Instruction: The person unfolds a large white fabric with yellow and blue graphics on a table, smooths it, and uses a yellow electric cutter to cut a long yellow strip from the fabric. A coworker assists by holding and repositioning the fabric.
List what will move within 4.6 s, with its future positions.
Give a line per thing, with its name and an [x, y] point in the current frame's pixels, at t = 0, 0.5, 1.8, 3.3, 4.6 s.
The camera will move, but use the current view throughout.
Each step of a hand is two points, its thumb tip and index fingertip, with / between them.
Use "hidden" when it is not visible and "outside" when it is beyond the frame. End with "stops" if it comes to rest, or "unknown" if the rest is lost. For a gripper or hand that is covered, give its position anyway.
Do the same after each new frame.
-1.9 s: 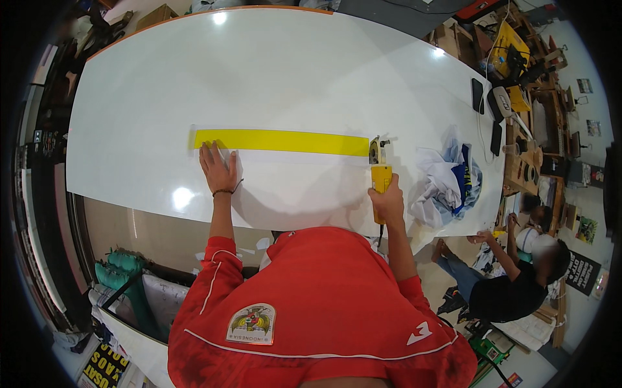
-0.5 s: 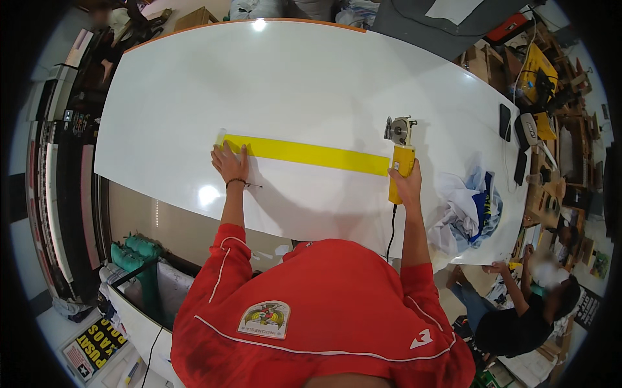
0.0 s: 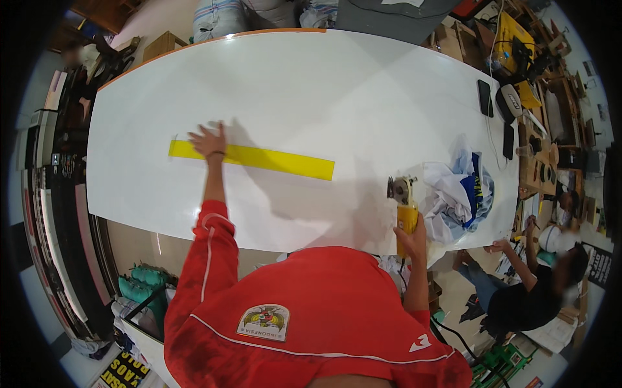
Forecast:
yellow electric rotary cutter: [406, 214] [414, 235] [390, 232] [365, 244] [366, 245]
long yellow fabric strip: [255, 157] [308, 166] [315, 135] [317, 146] [313, 144]
left hand: [221, 126]/[198, 128] [368, 221]/[363, 189] [341, 237]/[344, 216] [319, 223]/[327, 217] [324, 228]/[330, 222]
right hand: [396, 227]/[411, 210] [401, 246]/[416, 233] [385, 249]/[395, 229] [357, 263]/[373, 244] [361, 266]/[378, 246]

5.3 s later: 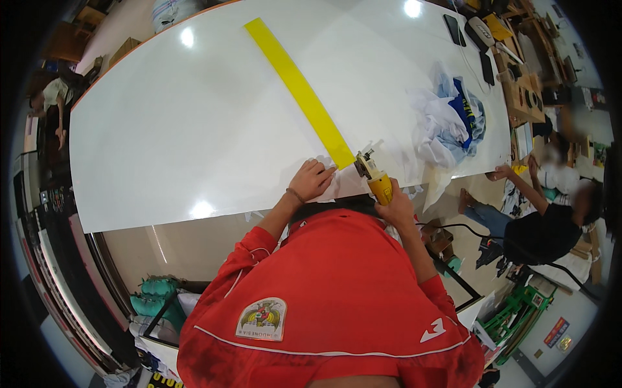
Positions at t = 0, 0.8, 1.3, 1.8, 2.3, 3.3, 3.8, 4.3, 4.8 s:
yellow electric rotary cutter: [377, 182] [375, 176] [374, 171] [372, 165] [367, 156] [358, 137] [359, 137] [358, 136] [354, 127]
left hand: [331, 178]/[336, 169] [331, 178]/[335, 170] [332, 179]/[336, 169] [332, 178]/[336, 170] [332, 179]/[335, 172] [339, 176]/[342, 167] [353, 175]/[357, 157] stops
right hand: [378, 203]/[389, 181] [375, 198]/[387, 175] [375, 192]/[385, 170] [374, 187]/[383, 165] [369, 179]/[379, 158] [359, 156]/[369, 137] [359, 156]/[370, 137] [359, 155]/[368, 135] [356, 147]/[365, 127]

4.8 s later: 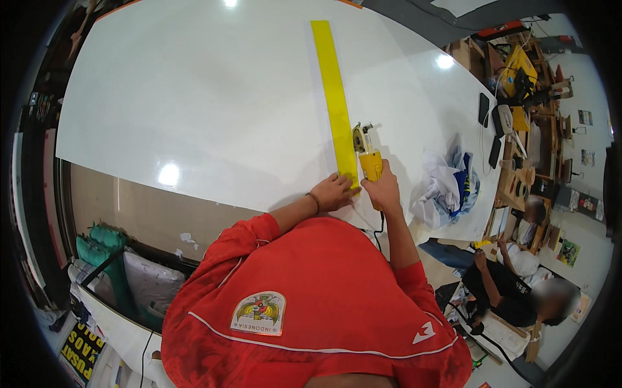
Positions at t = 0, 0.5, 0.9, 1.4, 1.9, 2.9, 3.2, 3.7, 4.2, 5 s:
yellow electric rotary cutter: [370, 163] [369, 146] [366, 126] [362, 96] [357, 71] [350, 41] [348, 38] [346, 28] [387, 87] [405, 179]
long yellow fabric strip: [335, 101] [336, 101] [337, 101] [338, 100] [339, 100] [341, 98] [340, 97] [339, 98] [310, 101] [258, 88]
left hand: [350, 204]/[358, 189] [351, 203]/[360, 190] [352, 204]/[360, 190] [352, 205]/[360, 191] [352, 205]/[360, 191] [352, 204]/[359, 192] [352, 204]/[360, 191] [352, 205]/[361, 191] [276, 182]/[273, 164] [291, 190]/[295, 187]
right hand: [365, 181]/[379, 166] [363, 162]/[377, 147] [361, 143]/[374, 129] [357, 113]/[369, 101] [351, 87]/[365, 76] [341, 55]/[357, 48] [340, 52]/[356, 46] [338, 41]/[353, 37] [381, 102]/[386, 92] [397, 192]/[399, 182]

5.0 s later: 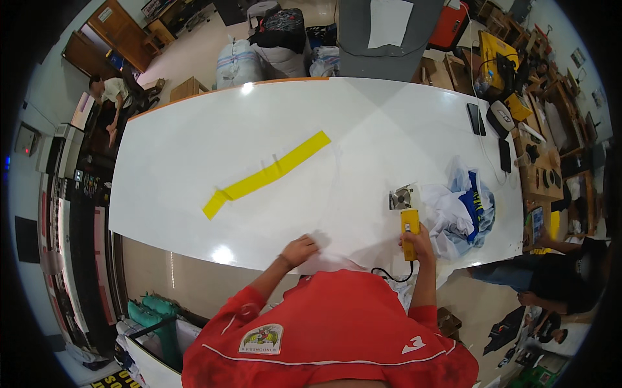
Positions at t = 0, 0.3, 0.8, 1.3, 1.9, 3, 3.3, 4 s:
yellow electric rotary cutter: [409, 221] [405, 220] [408, 217] [423, 213] [422, 215] [409, 252] [393, 279] [382, 272]
long yellow fabric strip: [267, 175] [267, 175] [281, 174] [335, 198] [316, 165] [333, 169] [336, 173] [338, 177]
left hand: [310, 255]/[313, 252] [244, 264]/[237, 264] [350, 174]/[338, 154] [296, 177]/[280, 165] [321, 113]/[309, 93] [351, 267]/[354, 246] [348, 268]/[353, 249] [348, 268]/[351, 251]
right hand: [403, 236]/[406, 226] [402, 234]/[402, 225] [406, 230]/[403, 222] [420, 223]/[413, 217] [420, 227]/[413, 221] [401, 269]/[414, 254] [389, 296]/[403, 280] [377, 287]/[390, 276]

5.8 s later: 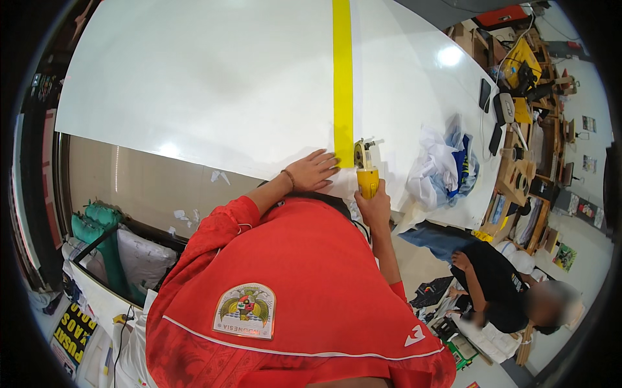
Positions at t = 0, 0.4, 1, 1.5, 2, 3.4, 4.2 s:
yellow electric rotary cutter: [366, 176] [367, 163] [368, 154] [368, 150] [369, 142] [371, 101] [372, 81]
left hand: [330, 183]/[337, 168] [330, 180]/[338, 165] [339, 179]/[347, 164] [346, 174]/[354, 158] stops
right hand: [359, 191]/[375, 184] [359, 180]/[375, 173] [359, 171]/[376, 164] [359, 167]/[376, 160] [359, 157]/[377, 150] [361, 113]/[379, 108] [362, 92]/[380, 89]

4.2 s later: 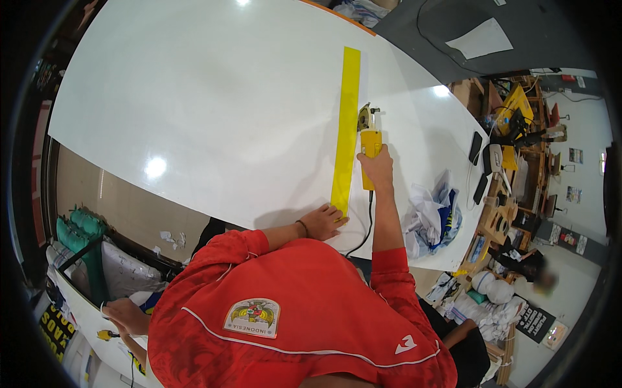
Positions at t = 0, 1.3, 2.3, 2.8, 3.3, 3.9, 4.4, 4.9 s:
yellow electric rotary cutter: [370, 145] [373, 119] [374, 102] stops
right hand: [360, 156]/[377, 152] [362, 129]/[379, 126] [363, 113]/[379, 110] stops

